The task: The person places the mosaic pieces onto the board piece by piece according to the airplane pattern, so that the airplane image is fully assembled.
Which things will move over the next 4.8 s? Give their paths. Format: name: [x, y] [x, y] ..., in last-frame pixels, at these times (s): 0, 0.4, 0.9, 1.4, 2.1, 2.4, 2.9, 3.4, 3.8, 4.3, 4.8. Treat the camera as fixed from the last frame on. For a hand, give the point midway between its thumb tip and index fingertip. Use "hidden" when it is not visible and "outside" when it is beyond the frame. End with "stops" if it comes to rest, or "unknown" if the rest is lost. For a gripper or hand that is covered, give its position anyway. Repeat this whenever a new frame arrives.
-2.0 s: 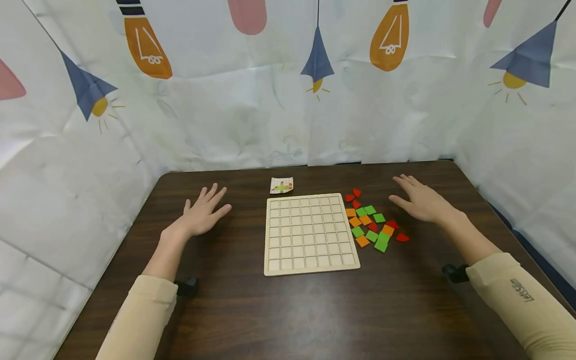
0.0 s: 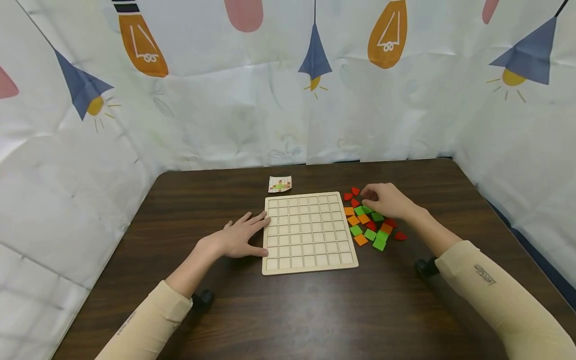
red quarter-circle tile: [356, 191] [356, 191] [355, 192] [357, 193] [356, 194] [356, 195] [357, 194] [349, 200] [342, 207] [337, 212] [334, 214]
right hand: [355, 201] [353, 194] [350, 189] [351, 192] [348, 195] [349, 197] [349, 197] [341, 204] [334, 211] [328, 217] [327, 218]

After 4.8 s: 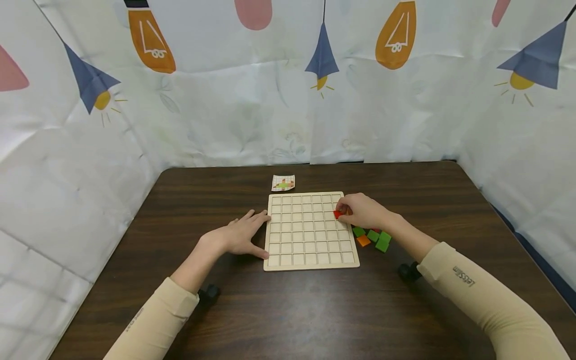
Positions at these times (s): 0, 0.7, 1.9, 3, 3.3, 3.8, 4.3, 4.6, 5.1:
orange square tile: hidden hidden [355, 209] [351, 209] [348, 213] [344, 220] [342, 223] stops
right hand: [330, 218] [333, 215] [348, 211] [346, 212] [342, 217] [339, 224] stops

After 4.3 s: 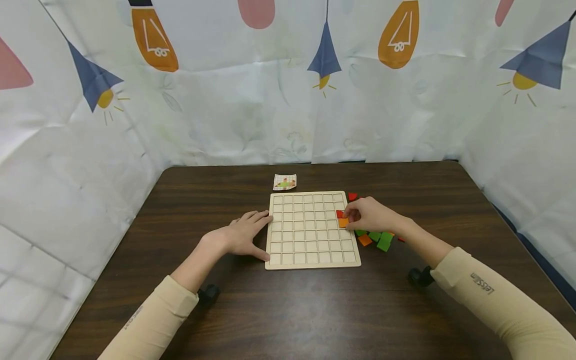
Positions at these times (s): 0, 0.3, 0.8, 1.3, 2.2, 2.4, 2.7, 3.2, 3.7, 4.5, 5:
red quarter-circle tile: [353, 197] [353, 197] [353, 197] [353, 197] [353, 197] [353, 197] [353, 196] [353, 196] [353, 197] [353, 201] [349, 214]
right hand: [338, 226] [338, 226] [339, 225] [350, 211] [356, 200] [352, 198] [348, 197] [344, 199] [344, 200] [345, 204] [341, 217]

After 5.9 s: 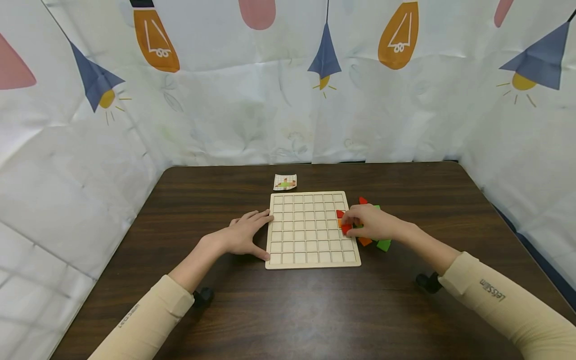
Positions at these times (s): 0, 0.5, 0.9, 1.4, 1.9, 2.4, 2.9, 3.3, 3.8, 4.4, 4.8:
orange square tile: [358, 220] [358, 220] [358, 220] [358, 220] [358, 220] [358, 220] [357, 219] [356, 218] [355, 214] [350, 213] [341, 218]
right hand: [338, 233] [337, 236] [338, 234] [349, 222] [355, 218] [354, 219] [353, 220] [353, 220] [351, 217] [345, 215] [337, 220]

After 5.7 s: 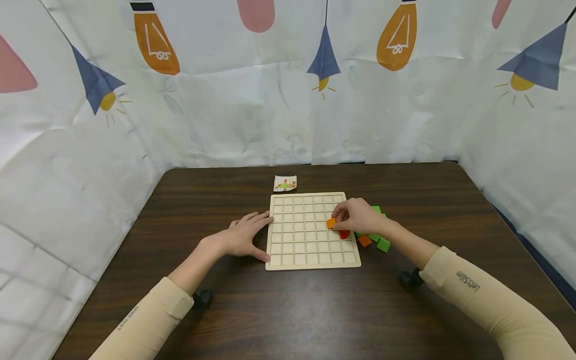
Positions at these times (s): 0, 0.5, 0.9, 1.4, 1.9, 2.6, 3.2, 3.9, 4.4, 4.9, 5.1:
orange square tile: [368, 221] [368, 221] [368, 221] [368, 221] [363, 219] [357, 217] [357, 216] [354, 215] [346, 220] [340, 227] [338, 229]
right hand: [326, 226] [328, 225] [343, 217] [359, 218] [357, 219] [351, 220] [352, 219] [348, 217] [340, 224] [335, 230] [333, 232]

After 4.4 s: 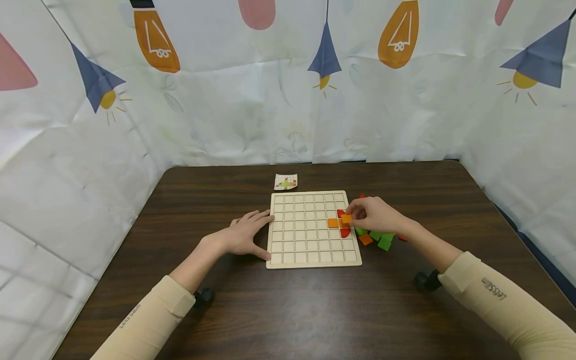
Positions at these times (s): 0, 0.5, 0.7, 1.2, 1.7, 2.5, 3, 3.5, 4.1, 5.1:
orange square tile: [347, 218] [340, 226] [339, 228] [336, 231] stops
right hand: [341, 222] [336, 229] [334, 231] [331, 236] [329, 236] [342, 226] [354, 217] [369, 209] stops

